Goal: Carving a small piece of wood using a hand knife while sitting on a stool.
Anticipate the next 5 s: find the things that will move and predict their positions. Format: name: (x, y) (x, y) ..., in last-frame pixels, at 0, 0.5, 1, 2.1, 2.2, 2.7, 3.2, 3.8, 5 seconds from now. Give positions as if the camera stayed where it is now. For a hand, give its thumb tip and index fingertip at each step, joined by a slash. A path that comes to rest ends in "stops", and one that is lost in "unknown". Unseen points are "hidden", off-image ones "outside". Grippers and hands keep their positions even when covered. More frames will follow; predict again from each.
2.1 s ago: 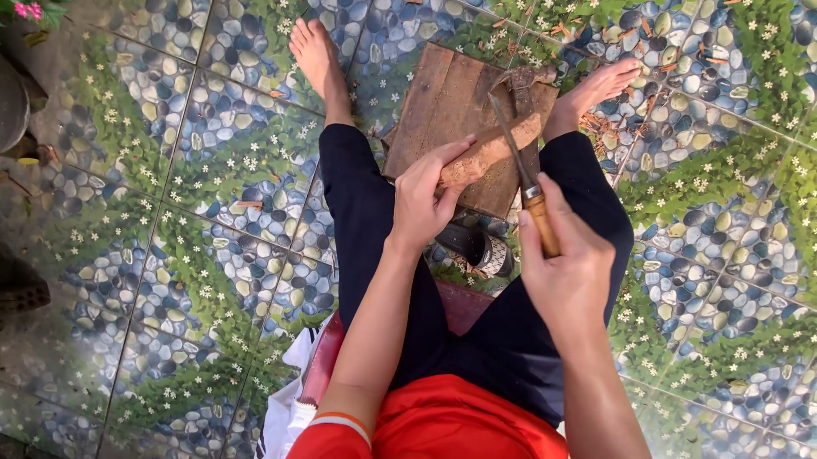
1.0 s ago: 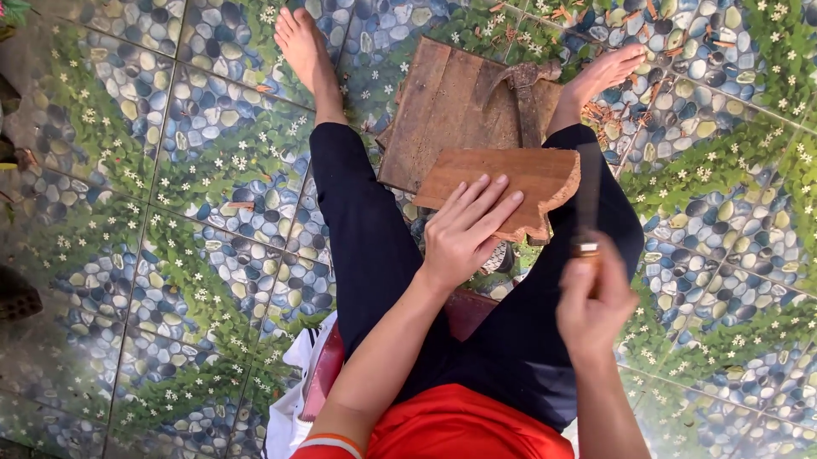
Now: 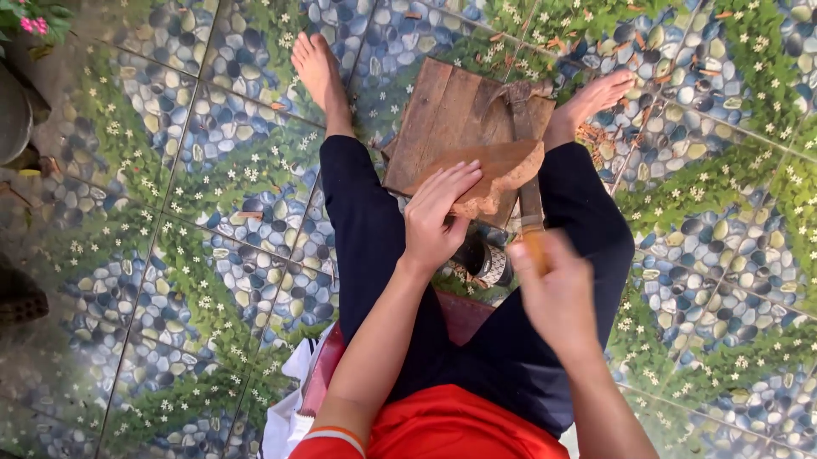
reddish-brown piece of wood: (492, 176) (480, 168) (480, 167) (474, 164) (473, 167) (470, 162) (470, 160) (473, 164) (492, 162)
knife with wooden handle: (531, 227) (526, 220) (521, 226) (512, 242) (646, 290) (526, 226) (554, 234) (483, 232) (571, 209)
left hand: (477, 194)/(482, 171) (464, 185)/(463, 158) (465, 186)/(464, 158) (461, 184)/(456, 156) (461, 186)/(455, 156) (459, 182)/(454, 151) (459, 180)/(451, 151) (458, 183)/(453, 155) (486, 180)/(479, 154)
right hand: (514, 243)/(523, 245) (518, 239)/(506, 241) (535, 234)/(509, 262) (515, 247)/(493, 263) (580, 267)/(547, 267) (520, 239)/(501, 255) (555, 255)/(525, 255) (475, 251)/(469, 266) (555, 236)/(566, 225)

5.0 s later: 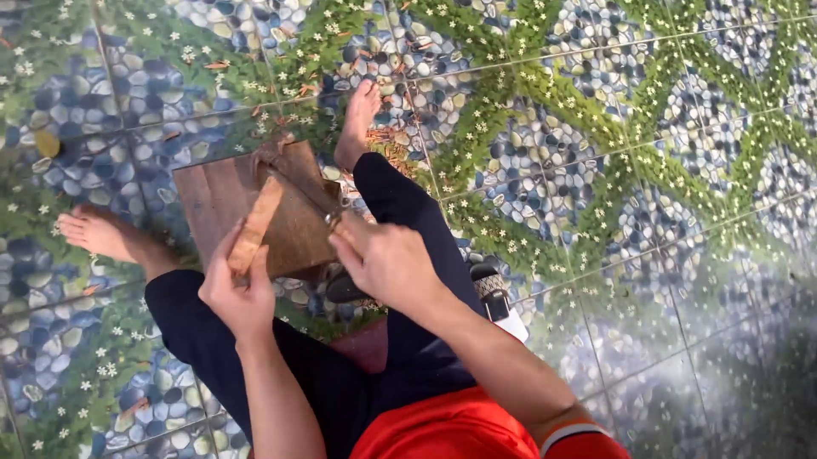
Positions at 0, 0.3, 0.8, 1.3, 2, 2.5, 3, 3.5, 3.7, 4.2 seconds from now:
reddish-brown piece of wood: (255, 226) (252, 232) (232, 238) (243, 232) (227, 243) (212, 245) (222, 243) (212, 237) stops
knife with wooden handle: (332, 219) (305, 251) (305, 248) (294, 260) (301, 229) (338, 214) (304, 221) (297, 230) (354, 186) (309, 205)
left hand: (262, 242)/(240, 228) (261, 251)/(233, 238) (243, 256)/(217, 248) (246, 255)/(221, 241) (232, 262)/(204, 249) (217, 268)/(194, 257) (230, 261)/(201, 250) (211, 258)/(192, 245) (212, 256)/(190, 242) (216, 253)/(196, 261)
right hand: (335, 245)/(341, 232) (317, 268)/(315, 249) (316, 266)/(317, 239) (302, 278)/(301, 252) (307, 245)/(303, 232) (339, 233)/(323, 231) (311, 237)/(322, 241) (305, 240)/(319, 254) (348, 209)/(337, 214) (307, 219)/(327, 236)

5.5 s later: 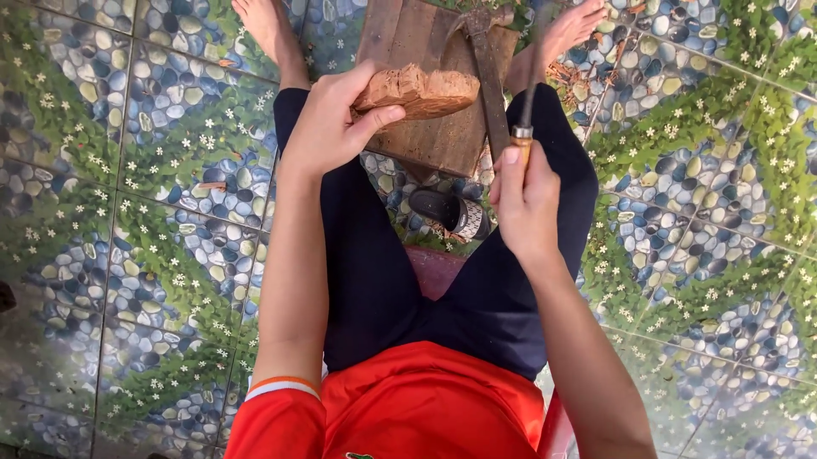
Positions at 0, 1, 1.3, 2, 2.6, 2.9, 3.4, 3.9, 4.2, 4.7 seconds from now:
reddish-brown piece of wood: (416, 93) (414, 82) (403, 96) (393, 92) (400, 99) (403, 99) (401, 99) (402, 101) (400, 97) (402, 104)
knife with wooden handle: (522, 133) (494, 122) (493, 122) (455, 125) (466, 140) (445, 138) (445, 134) (420, 148) (469, 127) (480, 125)
left hand: (404, 106)/(369, 105) (398, 105)/(387, 79) (392, 120)/(378, 96) (385, 116)/(372, 99) (399, 120)/(380, 95) (398, 121)/(381, 95) (399, 122)/(381, 94) (390, 119)/(380, 98) (399, 121)/(382, 98) (398, 125)/(380, 103)
right hand: (512, 151)/(499, 171) (488, 143)/(487, 143) (489, 142)/(486, 149) (454, 146)/(459, 162) (462, 163)/(462, 166) (449, 166)/(460, 158) (448, 160)/(458, 174) (421, 176)/(433, 184) (471, 157)/(472, 163) (474, 153)/(480, 179)

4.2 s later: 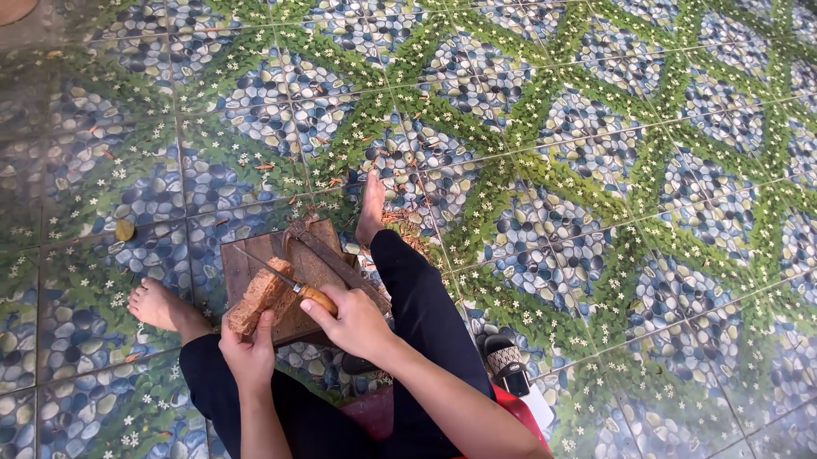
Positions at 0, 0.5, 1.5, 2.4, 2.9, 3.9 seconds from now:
knife with wooden handle: (297, 288) (302, 283) (280, 325) (268, 315) (282, 326) (278, 321)
right hand: (306, 303)/(319, 307) (306, 300)/(328, 313) (288, 341)/(310, 342) (275, 331)/(300, 327) (288, 344)/(314, 337) (285, 336)/(308, 336)

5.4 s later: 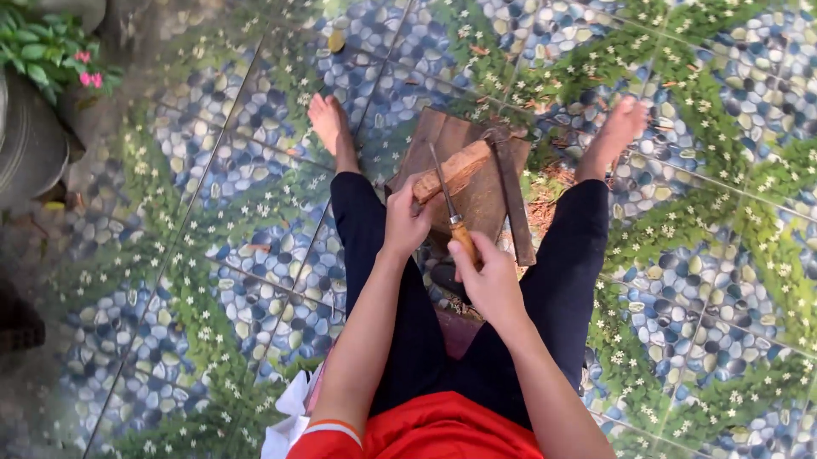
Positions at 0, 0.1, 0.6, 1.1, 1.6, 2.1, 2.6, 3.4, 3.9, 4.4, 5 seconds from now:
knife with wooden handle: (456, 221) (461, 221) (463, 220) (462, 224) (450, 230) (458, 228) (471, 224) (492, 225) (498, 222) (494, 223) (476, 227)
right hand: (455, 246)/(453, 243) (466, 241)/(465, 234) (464, 238)/(460, 252) (464, 245)/(466, 242) (454, 251)/(462, 238) (458, 253)/(462, 242) (469, 249)/(462, 249) (494, 249)/(474, 253) (502, 247)/(479, 251) (499, 245)/(476, 253) (477, 248)/(462, 253)

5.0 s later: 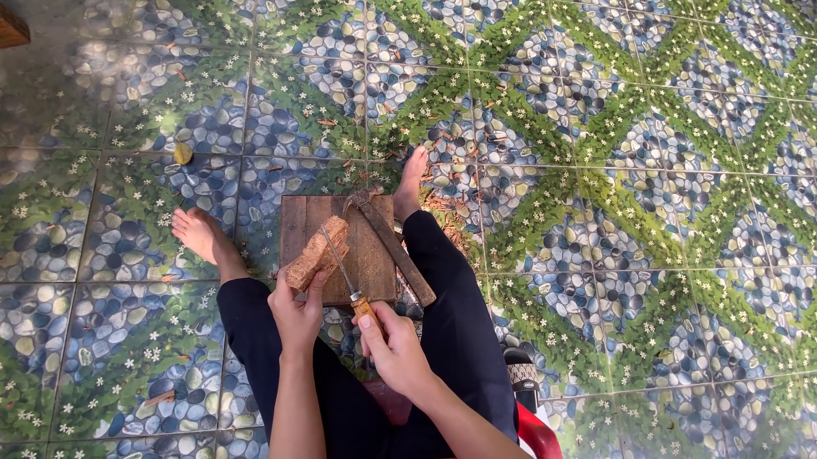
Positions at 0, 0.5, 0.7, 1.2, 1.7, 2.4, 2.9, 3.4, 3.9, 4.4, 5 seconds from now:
knife with wooden handle: (356, 297) (340, 304) (346, 299) (356, 302) (359, 309) (407, 387) (385, 415) (377, 420) (418, 332) (350, 299) (356, 292)
right hand: (363, 317)/(354, 326) (348, 325)/(346, 331) (354, 320)/(352, 329) (361, 324)/(352, 331) (358, 325)/(351, 305) (394, 395)/(397, 404) (406, 182)/(417, 143) (408, 183)/(416, 143) (416, 295)/(424, 291) (357, 321)/(355, 298) (363, 307)/(361, 292)

